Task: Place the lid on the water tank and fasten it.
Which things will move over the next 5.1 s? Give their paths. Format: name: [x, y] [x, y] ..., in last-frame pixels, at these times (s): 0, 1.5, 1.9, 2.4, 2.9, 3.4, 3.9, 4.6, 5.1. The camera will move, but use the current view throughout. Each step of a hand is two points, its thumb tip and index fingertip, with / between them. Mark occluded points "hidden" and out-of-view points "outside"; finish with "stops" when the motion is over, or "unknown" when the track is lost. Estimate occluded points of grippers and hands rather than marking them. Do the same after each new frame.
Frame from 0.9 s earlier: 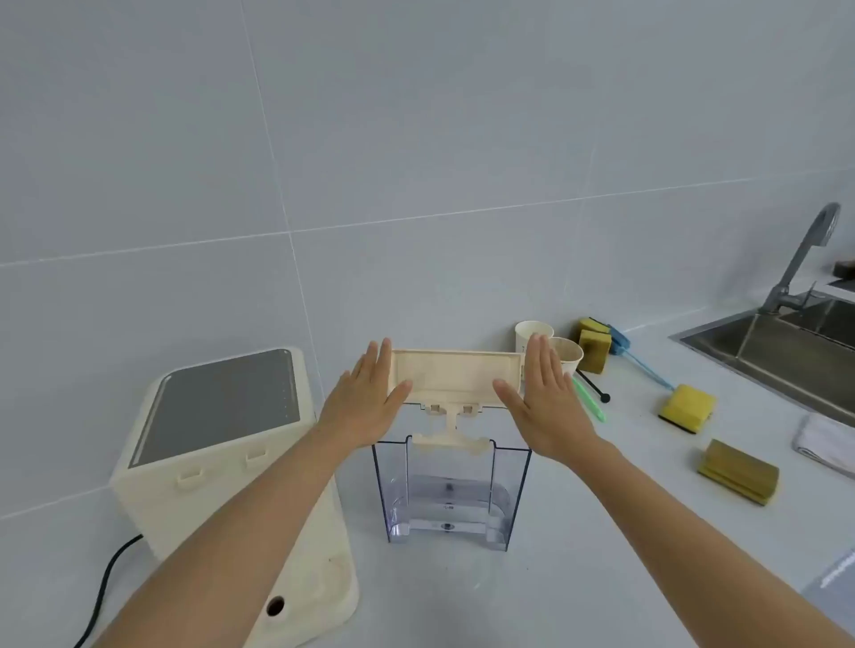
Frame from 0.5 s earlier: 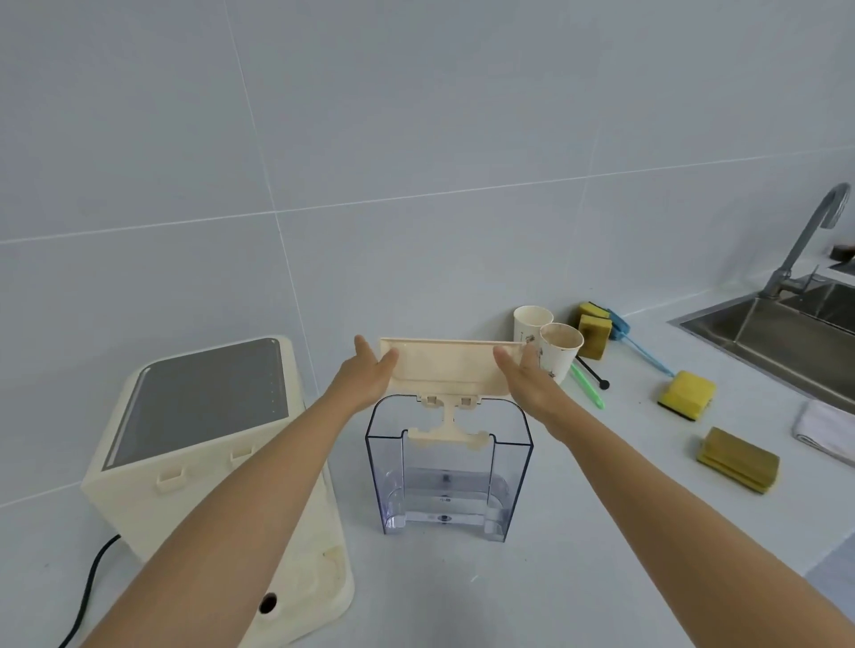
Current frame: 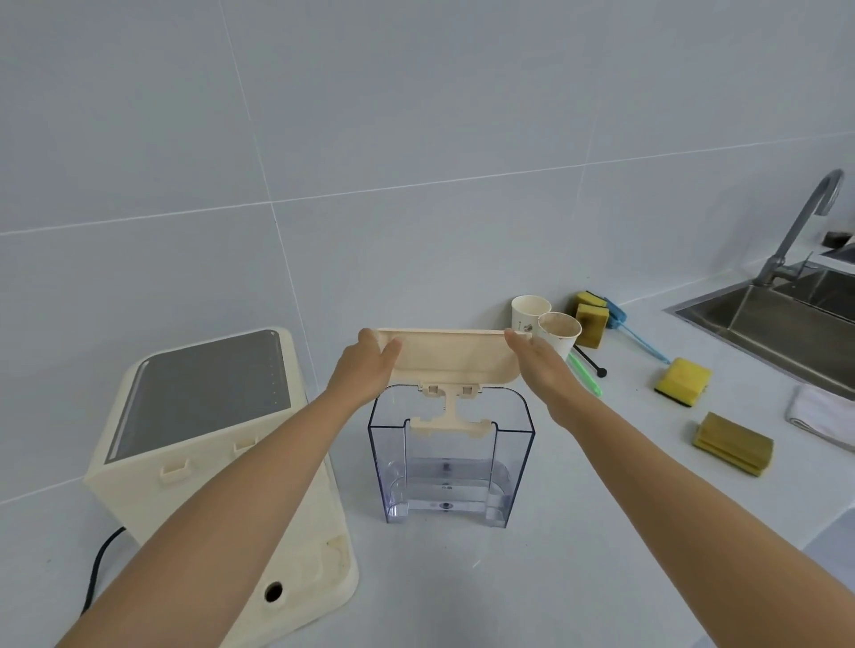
cream plastic tank lid: [449, 357] [449, 424] [456, 423] [407, 409] [440, 435] [479, 423] [473, 447] [415, 440] [443, 426]
clear plastic water tank: [449, 462] [443, 511] [456, 510] [413, 494] [442, 544] [470, 543] [461, 556] [430, 530] [448, 526]
left hand: [397, 336]/[375, 341] [398, 442]/[367, 440] [419, 430]/[377, 453] [365, 388]/[356, 403] [416, 392]/[421, 406] [525, 463]/[479, 391] [485, 484]/[469, 419] [382, 477]/[353, 405] [415, 508]/[375, 429]
right hand: [507, 330]/[497, 350] [521, 414]/[555, 399] [496, 407]/[508, 431] [437, 422]/[472, 442] [456, 447]/[479, 490] [459, 378]/[451, 363] [463, 401]/[452, 396] [485, 439]/[460, 415] [476, 458]/[525, 394]

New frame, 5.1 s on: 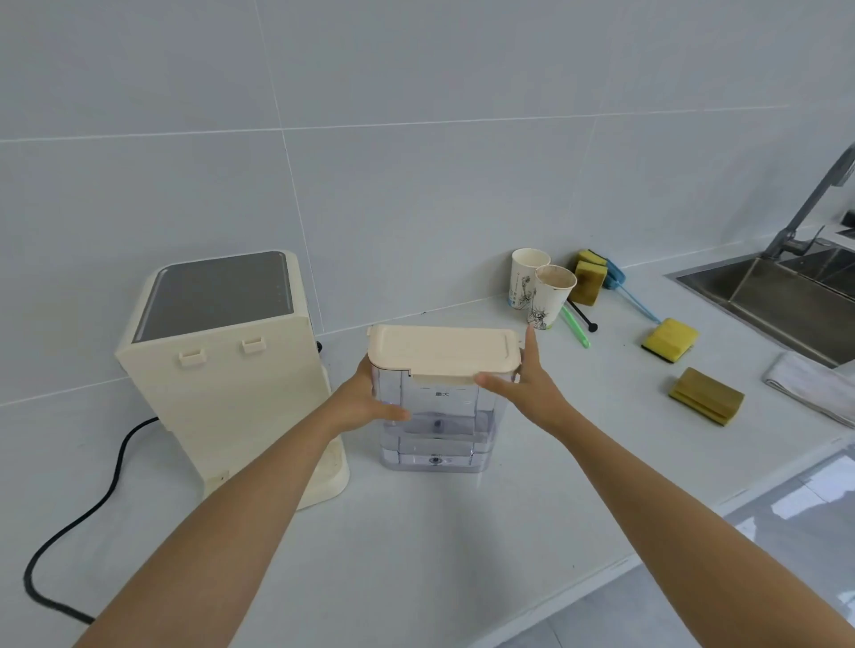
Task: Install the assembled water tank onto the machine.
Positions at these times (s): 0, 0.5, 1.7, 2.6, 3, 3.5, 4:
cream plastic tank lid: [445, 350] [465, 361] [292, 343] [235, 337] [242, 349] [244, 354] [248, 371]
clear plastic water tank: [441, 420] [456, 433] [310, 435] [248, 428] [255, 430] [258, 435] [260, 451]
left hand: [414, 417]/[383, 352] [424, 429]/[400, 375] [257, 453]/[244, 399] [190, 449]/[176, 394] [203, 448]/[178, 402] [209, 450]/[182, 402] [217, 454]/[182, 412]
right hand: [472, 376]/[524, 328] [488, 442]/[513, 391] [348, 425]/[370, 379] [289, 428]/[301, 369] [290, 428]/[308, 375] [294, 432]/[309, 385] [290, 441]/[316, 372]

